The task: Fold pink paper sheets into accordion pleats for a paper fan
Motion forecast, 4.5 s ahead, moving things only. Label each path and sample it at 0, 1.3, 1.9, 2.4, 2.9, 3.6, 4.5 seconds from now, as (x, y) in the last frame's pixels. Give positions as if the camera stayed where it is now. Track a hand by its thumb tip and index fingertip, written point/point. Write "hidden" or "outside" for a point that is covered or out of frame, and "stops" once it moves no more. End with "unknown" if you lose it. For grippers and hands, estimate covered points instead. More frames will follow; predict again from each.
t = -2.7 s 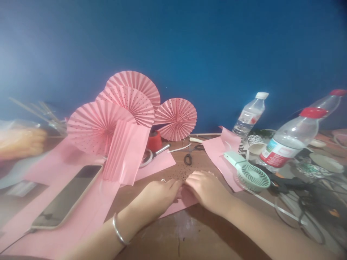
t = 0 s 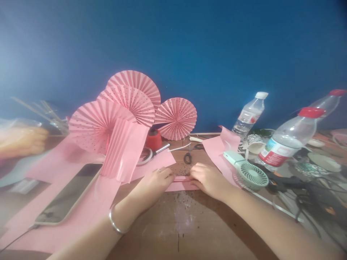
right hand: (189, 180)/(192, 182) (209, 176)/(210, 181) (189, 181)/(190, 183) (188, 181)/(191, 182) (186, 179)/(189, 182) (188, 177)/(183, 177) (190, 180)/(183, 170)

